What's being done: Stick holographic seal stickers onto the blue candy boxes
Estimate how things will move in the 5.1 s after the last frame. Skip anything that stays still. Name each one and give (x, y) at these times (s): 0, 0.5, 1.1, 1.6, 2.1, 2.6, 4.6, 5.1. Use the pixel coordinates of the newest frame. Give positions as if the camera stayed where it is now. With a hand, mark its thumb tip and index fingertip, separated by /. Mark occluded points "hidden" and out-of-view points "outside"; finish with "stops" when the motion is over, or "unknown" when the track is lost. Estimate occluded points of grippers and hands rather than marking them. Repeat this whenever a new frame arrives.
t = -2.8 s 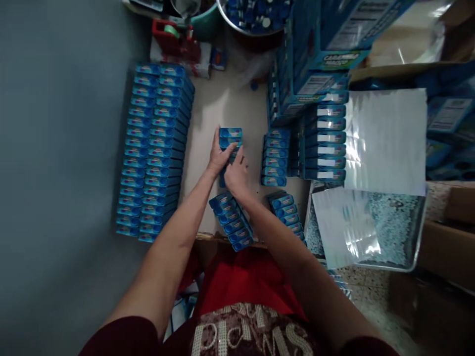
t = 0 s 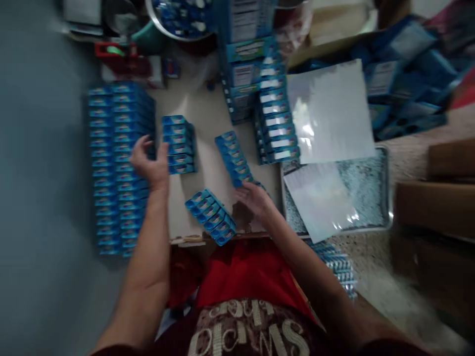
row of blue candy boxes: (178, 144) (186, 152) (195, 162) stops
small holographic sticker sheet: (321, 200) (321, 197) (319, 206) (320, 205) (321, 213) (320, 211) (308, 206) (308, 206)

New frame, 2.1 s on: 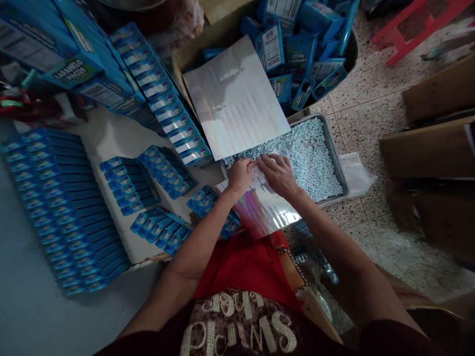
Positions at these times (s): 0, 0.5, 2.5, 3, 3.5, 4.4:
holographic seal sticker: hidden hidden (115, 174) (115, 173) (110, 173) (98, 179)
right hand: (263, 172)/(254, 162) (270, 178)/(269, 181) (93, 163)/(103, 164) (92, 163)/(103, 164) (83, 160)/(99, 161) (86, 175)/(98, 169)

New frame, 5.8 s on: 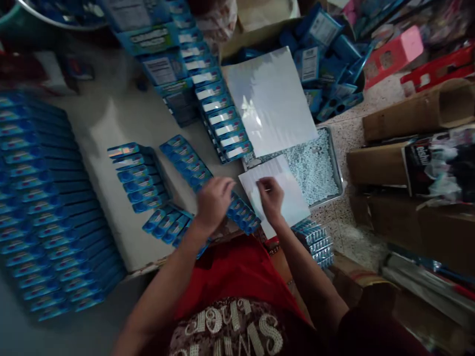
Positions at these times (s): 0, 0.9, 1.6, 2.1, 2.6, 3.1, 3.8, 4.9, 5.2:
holographic seal sticker: hidden hidden hidden hidden (314, 166) (291, 173) (135, 188) (124, 174) (128, 173)
holographic seal sticker: hidden hidden hidden hidden hidden (304, 188) hidden (142, 185) (138, 186)
left hand: (228, 183)/(231, 179) (284, 155)/(283, 158) (297, 154)/(295, 157) (294, 155)/(294, 159) (291, 152)/(291, 152) (285, 169)/(279, 173) (113, 192)/(115, 195) (109, 176)/(109, 181) (112, 177)/(109, 182)

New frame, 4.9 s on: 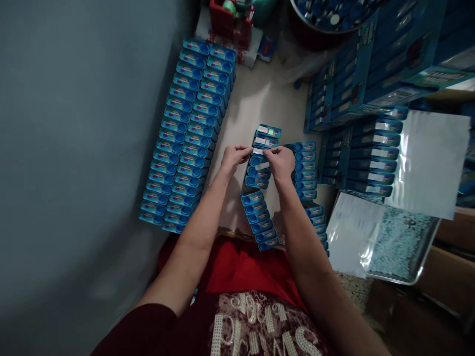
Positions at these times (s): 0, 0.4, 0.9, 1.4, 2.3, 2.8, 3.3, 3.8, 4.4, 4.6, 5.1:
small holographic sticker sheet: (355, 234) (355, 234) (355, 234) (355, 234) (355, 234) (355, 234) (349, 235) (377, 247) (407, 266) (404, 268) (408, 277)
left hand: (255, 148)/(249, 151) (253, 150)/(244, 151) (264, 169)/(262, 176) (248, 161)/(246, 166) (257, 159)/(250, 164) unknown
right hand: (265, 151)/(266, 155) (271, 153)/(277, 155) (270, 147)/(278, 156) (264, 162)/(274, 159) (265, 158)/(273, 157) unknown

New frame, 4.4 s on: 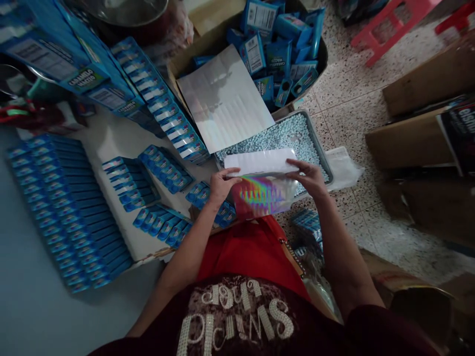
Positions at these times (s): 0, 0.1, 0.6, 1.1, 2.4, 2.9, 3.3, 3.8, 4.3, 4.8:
small holographic sticker sheet: (261, 183) (260, 186) (260, 192) (261, 187) (258, 183) (258, 181) (256, 181) (252, 177) (252, 173) (252, 173)
holographic seal sticker: hidden hidden hidden hidden hidden hidden hidden (213, 185) (178, 200) (116, 206)
left hand: (242, 179)/(240, 170) (240, 177)/(240, 171) (243, 174)/(245, 174) (258, 170)/(260, 172) (228, 164)/(225, 161) (223, 166)/(222, 159) (221, 166)/(219, 160) (207, 163)/(208, 163) (166, 198)/(171, 199) (101, 210)/(94, 210)
right hand: (286, 174)/(287, 162) (286, 174)/(286, 168) (263, 173)/(262, 170) (260, 170)/(259, 172) (266, 150)/(270, 151) (224, 167)/(223, 164) (228, 176)/(224, 171) (214, 186)/(218, 188) (163, 203)/(176, 201) (105, 204)/(117, 205)

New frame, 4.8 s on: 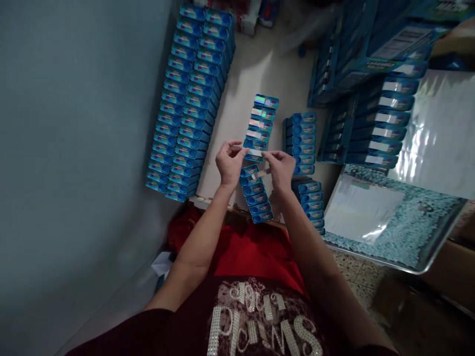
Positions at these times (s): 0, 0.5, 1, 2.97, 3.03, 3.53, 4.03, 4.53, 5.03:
small holographic sticker sheet: (361, 210) (361, 210) (361, 210) (361, 210) (361, 210) (361, 210) (361, 210) (371, 215) (370, 219)
holographic seal sticker: (255, 152) (248, 145) stops
holographic seal sticker: (262, 173) (257, 164) (258, 161) (244, 153) (246, 154) (248, 156) stops
left hand: (249, 149)/(243, 144) (241, 139)/(235, 135) (240, 138)/(234, 133) (240, 147)/(233, 152) (241, 147)/(233, 152) unknown
right hand: (264, 150)/(264, 155) (256, 143)/(256, 147) (253, 140)/(255, 145) (248, 151)/(256, 151) (247, 150)/(256, 151) (256, 154)/(264, 152) (360, 207)/(359, 202) (387, 213)/(388, 202) (376, 206)/(372, 193)

